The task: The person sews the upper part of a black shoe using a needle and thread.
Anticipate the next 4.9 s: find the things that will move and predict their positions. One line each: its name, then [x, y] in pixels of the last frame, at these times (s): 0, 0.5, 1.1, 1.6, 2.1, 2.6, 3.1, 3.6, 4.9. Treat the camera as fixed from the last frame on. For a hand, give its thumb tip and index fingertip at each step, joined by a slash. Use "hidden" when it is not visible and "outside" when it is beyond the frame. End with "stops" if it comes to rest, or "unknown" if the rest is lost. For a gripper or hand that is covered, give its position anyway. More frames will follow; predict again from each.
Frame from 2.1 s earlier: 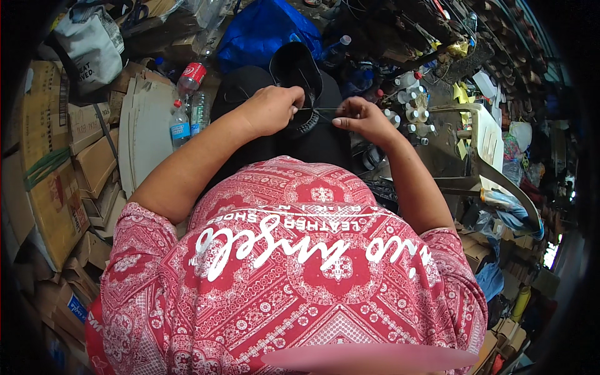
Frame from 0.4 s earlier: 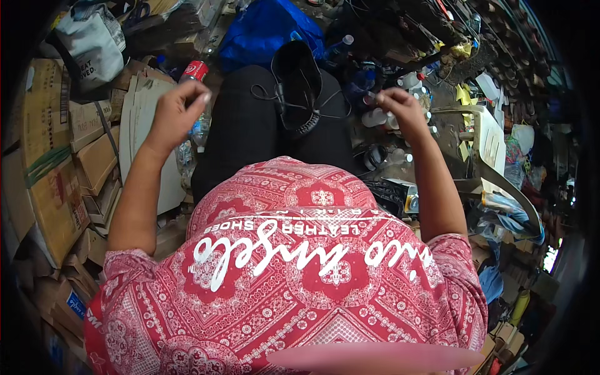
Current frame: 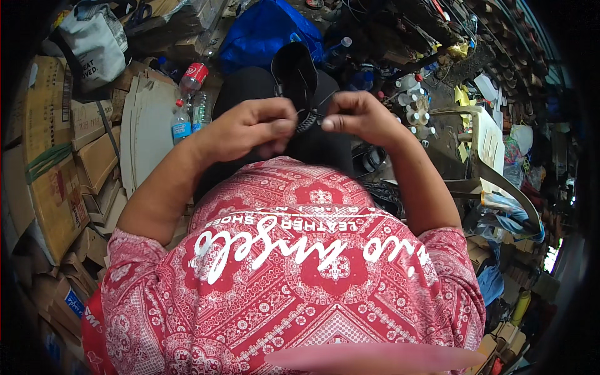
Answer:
left hand: [280, 125]/[275, 131] [221, 102]/[224, 87] [309, 107]/[311, 97] [301, 113]/[316, 109] [297, 108]/[309, 98] [267, 130]/[266, 116] [232, 40]/[241, 62] [186, 57]/[193, 72] [280, 99]/[279, 90]
right hand: [332, 117]/[337, 119] [383, 132]/[378, 124] [330, 115]/[324, 109] [332, 120]/[320, 115] [325, 117]/[317, 114] [343, 113]/[342, 118] [358, 126]/[362, 129] [397, 122]/[386, 123] [311, 114]/[319, 104]

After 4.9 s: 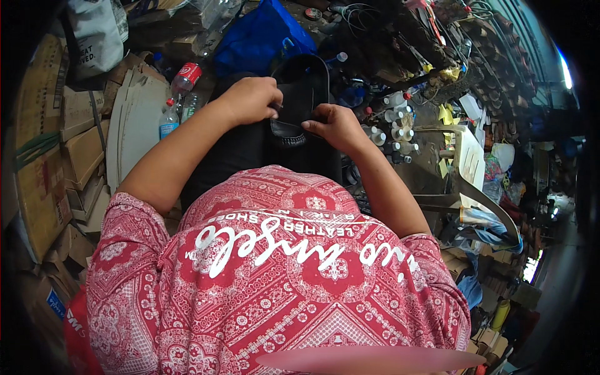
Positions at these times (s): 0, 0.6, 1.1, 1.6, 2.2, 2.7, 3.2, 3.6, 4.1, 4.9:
dark sewing thread: hidden hidden [316, 131] [312, 131] [311, 130] [308, 128] [304, 126] [302, 124] [306, 131] [308, 133]
left hand: [274, 109]/[274, 100] [306, 116]/[310, 99] [311, 122]/[312, 106] [304, 116]/[307, 106] [303, 117]/[311, 113] [303, 118]/[311, 115] [296, 121]/[310, 113] [265, 109]/[285, 104] [274, 125]/[281, 120] [278, 123]/[284, 120]
right hand: [303, 126]/[311, 116] [309, 119]/[322, 110] [324, 152]/[335, 154] [330, 137]/[323, 127] [325, 137]/[319, 129] [322, 135]/[316, 126] [314, 131]/[310, 125] [318, 140]/[312, 132] [323, 134]/[313, 125] [324, 132]/[314, 127]

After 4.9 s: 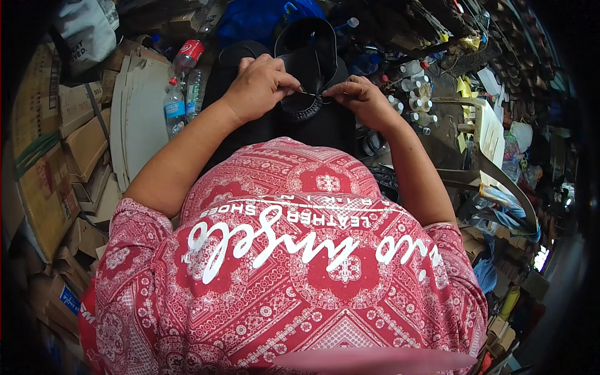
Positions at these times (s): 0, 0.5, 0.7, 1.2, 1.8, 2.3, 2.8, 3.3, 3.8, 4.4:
dark sewing thread: [322, 100] [321, 100] [321, 99] [318, 96] [320, 96] [331, 95] [318, 79] [306, 92] [315, 94] [323, 85]
metal sewing needle: [320, 96] [319, 95] [319, 93] [313, 93] [304, 94] [283, 89] [258, 86] [230, 83] hidden hidden
metal sewing needle: [307, 94] [310, 94] [312, 93] [321, 93] [331, 94] hidden hidden hidden hidden [328, 84]
left hand: [288, 91]/[295, 88] [294, 91]/[300, 90] [299, 92]/[304, 91] [302, 97]/[303, 88] [293, 92]/[294, 88] [300, 93]/[303, 90] [297, 94]/[299, 93] [222, 87]/[223, 86] [209, 98]/[205, 94] [311, 87]/[321, 67]
right hand: [339, 100]/[327, 94] [336, 100]/[325, 94] [336, 100]/[324, 94] [328, 100]/[322, 90] [339, 98]/[341, 94] [356, 88]/[360, 84] [334, 96]/[332, 93] [374, 84]/[374, 87] [372, 113]/[380, 111] [344, 90]/[339, 81]

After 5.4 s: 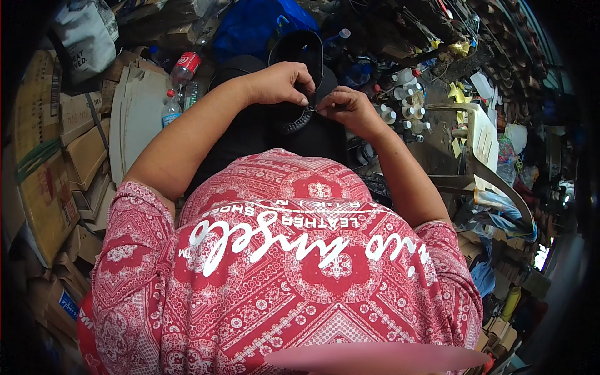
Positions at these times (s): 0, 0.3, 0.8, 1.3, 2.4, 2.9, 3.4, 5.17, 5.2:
dark sewing thread: [317, 108] [318, 111] hidden hidden hidden [314, 110] hidden [289, 106] [291, 103]
left hand: [303, 104]/[308, 95] [303, 105]/[308, 96] [302, 105]/[309, 98] [297, 106]/[313, 101] [292, 100]/[311, 99] [303, 105]/[303, 100] [303, 106]/[306, 100] [243, 120]/[240, 107] [230, 113]/[225, 104]
right hand: [324, 115]/[319, 108] [329, 112]/[326, 108] [325, 114]/[320, 108] [323, 117]/[316, 111] [323, 119]/[314, 109] [331, 113]/[325, 107] [326, 112]/[321, 107] [398, 106]/[384, 107] [422, 109]/[407, 106]

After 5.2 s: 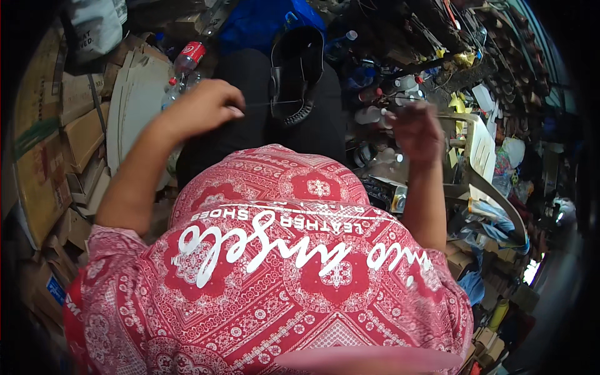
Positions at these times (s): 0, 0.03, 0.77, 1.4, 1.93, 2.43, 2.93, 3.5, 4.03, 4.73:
dark sewing thread: [292, 102] [294, 100] [296, 97] [311, 104] hidden hidden hidden [328, 115] [322, 113] [323, 111]
metal sewing needle: hidden hidden hidden hidden hidden hidden hidden [348, 117] [326, 110] [328, 109]
left hand: [244, 113]/[242, 100] [231, 106]/[227, 96] [163, 45]/[182, 54] [161, 52]/[173, 62] [277, 135]/[269, 115] [304, 104]/[307, 83] [325, 104]/[324, 90] [319, 98]/[319, 85] [316, 99]/[324, 94] [309, 103]/[325, 94]
right hand: [400, 111]/[386, 110] [424, 115]/[410, 111] [375, 138]/[386, 146] [395, 130]/[382, 127] [308, 78]/[310, 63] [323, 92]/[335, 74] [329, 123]/[338, 122] [356, 132]/[358, 128] [343, 120]/[335, 111] [343, 111]/[338, 105]

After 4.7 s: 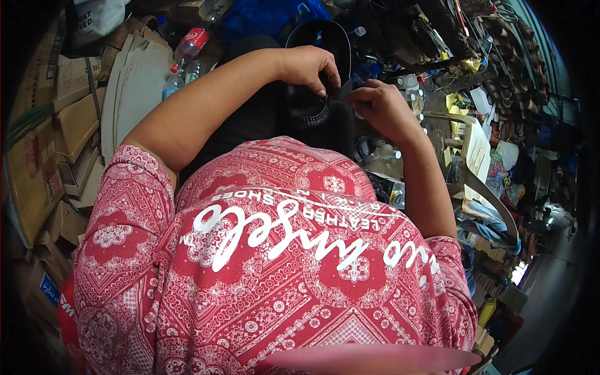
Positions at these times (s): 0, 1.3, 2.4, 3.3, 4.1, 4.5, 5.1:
dark sewing thread: [334, 104] [330, 101] [316, 98] [326, 106] [325, 105] [323, 100] [325, 98]
left hand: [318, 95]/[335, 88] [328, 93]/[335, 90] [306, 62]/[329, 62] [299, 94]/[307, 93] [307, 97]/[314, 95] [299, 101]/[305, 100] [302, 98]/[309, 94]
right hand: [354, 105]/[348, 99] [350, 111]/[340, 103] [339, 108]/[336, 100] [346, 107]/[333, 101] [343, 109]/[331, 101] [340, 115]/[332, 103] [338, 112]/[331, 100]

